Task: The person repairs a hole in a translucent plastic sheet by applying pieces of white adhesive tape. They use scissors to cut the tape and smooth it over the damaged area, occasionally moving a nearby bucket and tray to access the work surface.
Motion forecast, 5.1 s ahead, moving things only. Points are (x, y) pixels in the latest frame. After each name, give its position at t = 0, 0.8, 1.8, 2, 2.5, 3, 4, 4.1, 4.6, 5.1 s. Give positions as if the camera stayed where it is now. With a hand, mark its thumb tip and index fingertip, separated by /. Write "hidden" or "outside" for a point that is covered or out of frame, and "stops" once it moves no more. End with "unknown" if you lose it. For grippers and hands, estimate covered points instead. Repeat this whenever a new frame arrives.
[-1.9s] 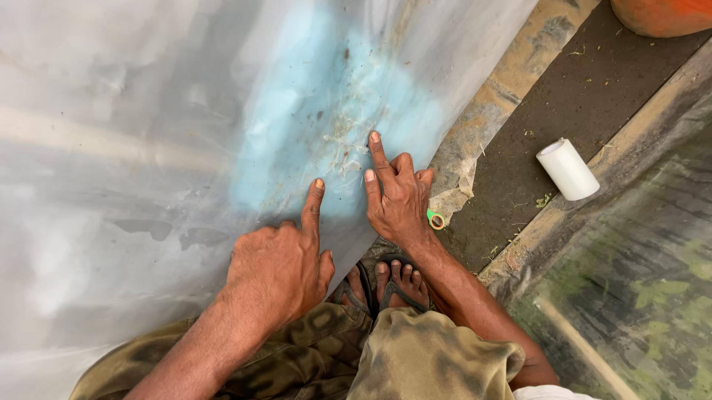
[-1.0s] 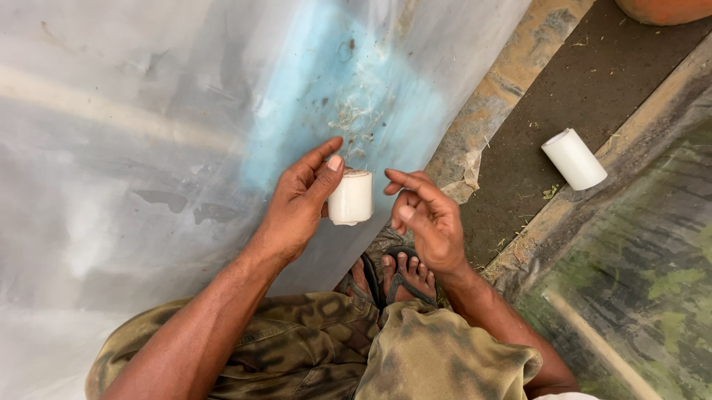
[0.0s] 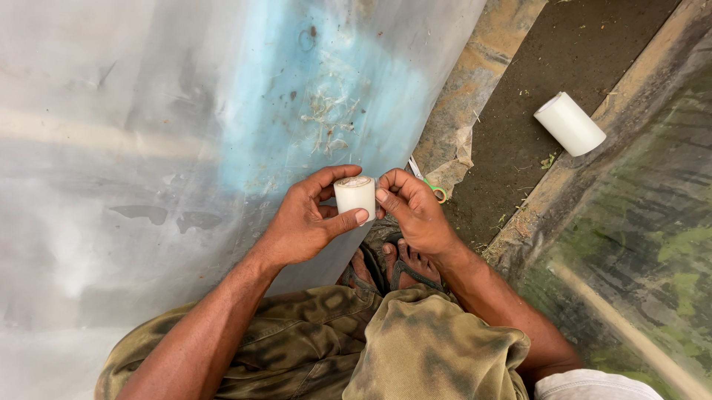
short white tape roll: (355, 199) (362, 193) (361, 154) (363, 152) (364, 152) (362, 152) (359, 150) (359, 151) (359, 152) (346, 157)
left hand: (362, 216)/(357, 173) (371, 215)/(363, 175) (378, 162)/(349, 139) (383, 161)/(348, 138) (383, 160)/(349, 140) (382, 159)/(348, 140) (376, 161)/(348, 138) (377, 164)/(354, 136) (374, 164)/(358, 143) (355, 164)/(325, 155)
right hand: (377, 192)/(376, 197) (384, 192)/(386, 192) (384, 140)/(391, 145) (380, 137)/(389, 144) (372, 137)/(383, 142) (373, 131)/(388, 142) (372, 146)/(392, 148) (367, 142)/(391, 147) stops

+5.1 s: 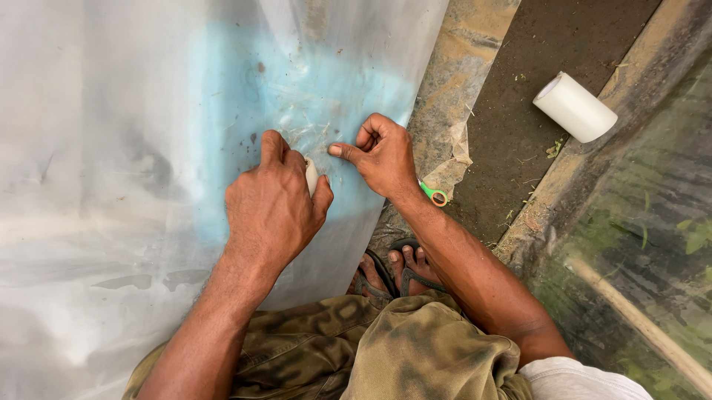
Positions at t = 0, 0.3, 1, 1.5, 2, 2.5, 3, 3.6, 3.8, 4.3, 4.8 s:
green-handled scissors: (431, 192) (431, 192) (431, 192) (431, 192) (431, 192) (431, 192) (428, 187) (397, 240) (356, 243) (337, 235) (333, 227)
left hand: (321, 181)/(288, 178) (332, 184)/(294, 168) (329, 187)/(294, 163) (330, 187)/(298, 161) (331, 188)/(300, 162) (329, 180)/(305, 155) (326, 185)/(305, 161) stops
right hand: (332, 147)/(362, 149) (329, 149)/(358, 137) (329, 163)/(358, 141) (322, 148)/(353, 130) (356, 173)/(384, 144) (425, 208)/(443, 197) (433, 198)/(444, 182) (401, 235)/(391, 218) (369, 246)/(356, 230) (364, 232)/(345, 218) (357, 227)/(343, 213)

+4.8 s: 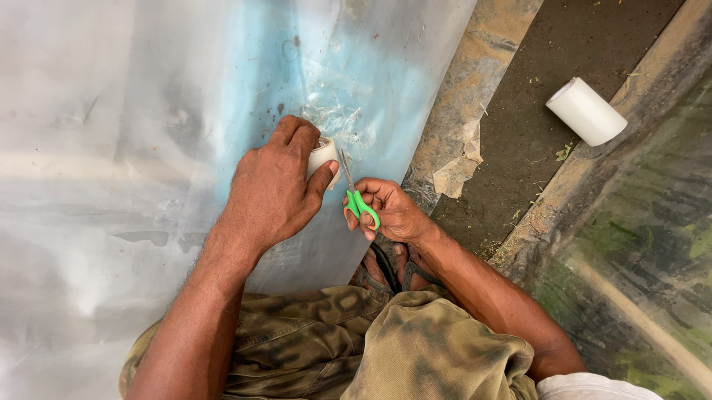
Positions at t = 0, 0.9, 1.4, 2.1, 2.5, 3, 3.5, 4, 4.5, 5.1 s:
short white tape roll: (323, 160) (305, 204) (313, 223) (315, 222) (316, 222) (323, 219) (330, 217) (319, 218) (300, 229) (241, 265)
green-handled scissors: (354, 197) (388, 155) (359, 141) (338, 123) (351, 138) (358, 107) (348, 107) (355, 113) (369, 110) (398, 253)
left hand: (331, 168)/(313, 146) (301, 206)/(306, 191) (316, 232)/(300, 223) (311, 231)/(296, 224) (310, 229)/(292, 221) (321, 220)/(298, 218) (324, 221)/(301, 215) (317, 223)/(291, 220) (302, 222)/(275, 225) (218, 273)/(228, 249)
right hand: (362, 216)/(348, 202) (384, 168)/(389, 146) (340, 136)/(369, 139) (319, 130)/(361, 126) (331, 152)/(363, 137) (330, 128)/(374, 115) (323, 121)/(361, 106) (326, 138)/(363, 107) (332, 120)/(370, 91) (395, 183)/(402, 182)

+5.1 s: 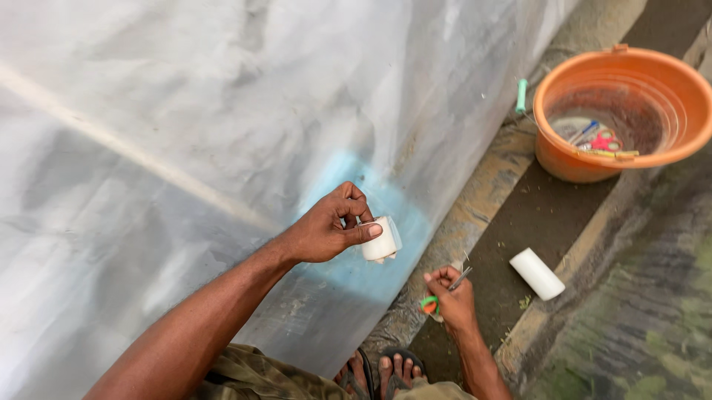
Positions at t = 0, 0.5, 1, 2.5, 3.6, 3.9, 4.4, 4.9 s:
short white tape roll: (380, 239) (368, 228) (375, 260) (386, 284) (395, 255) (390, 257) (376, 248) (376, 247)
long white tape roll: (537, 274) (537, 274) (537, 274) (537, 274) (518, 200) (517, 209) (613, 52) (578, 42)
green-handled scissors: (443, 293) (427, 316) (427, 308) (411, 261) (411, 220) (404, 221) (388, 211) (386, 207)
left hand: (378, 232)/(367, 235) (354, 203)/(364, 219) (361, 219)/(385, 237) (410, 254)/(416, 261) (409, 218)/(422, 227) (403, 220)/(413, 224) (388, 208)/(398, 218) (383, 204)/(396, 209)
right hand: (426, 276)/(430, 279) (422, 276)/(413, 290) (424, 276)/(418, 291) (439, 243)/(435, 233) (518, 227)/(522, 220) (521, 231)/(524, 224) (608, 77)/(616, 69) (576, 78)/(585, 69)

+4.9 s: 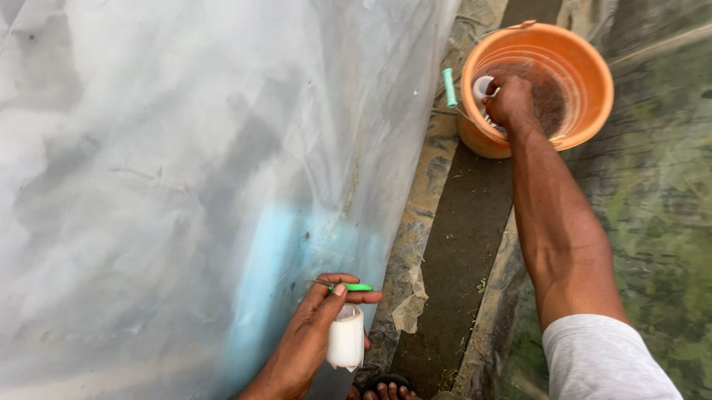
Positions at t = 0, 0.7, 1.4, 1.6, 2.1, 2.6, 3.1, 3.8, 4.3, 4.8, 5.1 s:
short white tape roll: (346, 337) (276, 313) (259, 332) (265, 330) (285, 319) (300, 320) (317, 330) (265, 393) (203, 370) (126, 341) (69, 320)
long white tape roll: (484, 89) outside stops
green-handled scissors: (345, 287) (253, 270) (236, 296) (241, 295) (259, 287) (276, 283) (294, 288) (233, 355) (161, 335) (65, 308) outside
blue plastic tray: (300, 294) (300, 294) (300, 294) (300, 294) (308, 357) (371, 385) outside outside outside outside outside
left hand: (341, 286)/(356, 284) (242, 274)/(270, 259) (219, 302)/(248, 284) (225, 305)/(251, 285) (251, 285)/(271, 287) (272, 285)/(292, 282) (289, 292)/(315, 282) (214, 368)/(243, 326) unknown
right hand: (483, 99)/(489, 90) (407, 239)/(399, 234) (392, 243)/(388, 236) (391, 235)/(387, 229) (399, 250)/(385, 252) (444, 277)/(447, 292) (570, 354)/(618, 349) outside unknown

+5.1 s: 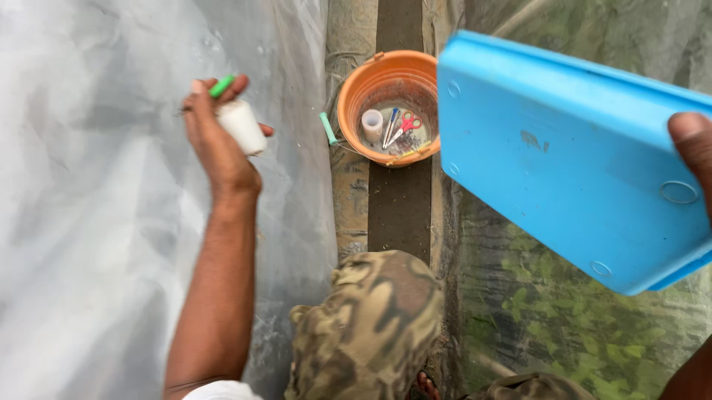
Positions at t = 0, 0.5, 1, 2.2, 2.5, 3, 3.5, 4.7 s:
short white tape roll: (241, 128) (304, 149) (267, 152) (240, 163) (259, 174) (274, 201) (318, 213) (388, 221)
green-handled scissors: (214, 92) (284, 111) (246, 110) (221, 126) (248, 138) (265, 168) (314, 182) (439, 229)
blue plastic tray: (573, 161) (560, 55) hidden (524, 80) stops
orange plastic bucket: (392, 108) (392, 108) (392, 108) (392, 108) (439, 209) (444, 88) (437, 88) (437, 88)
left hand: (191, 84)/(215, 77) (269, 108)/(284, 100) (239, 108)/(252, 100) (201, 111)/(238, 119) (216, 123)/(260, 129) (239, 156)/(276, 164) (289, 172)/(331, 181) (338, 185)/(381, 185)
right hand: (643, 147)/(665, 129) (571, 65)/(598, 49) unknown

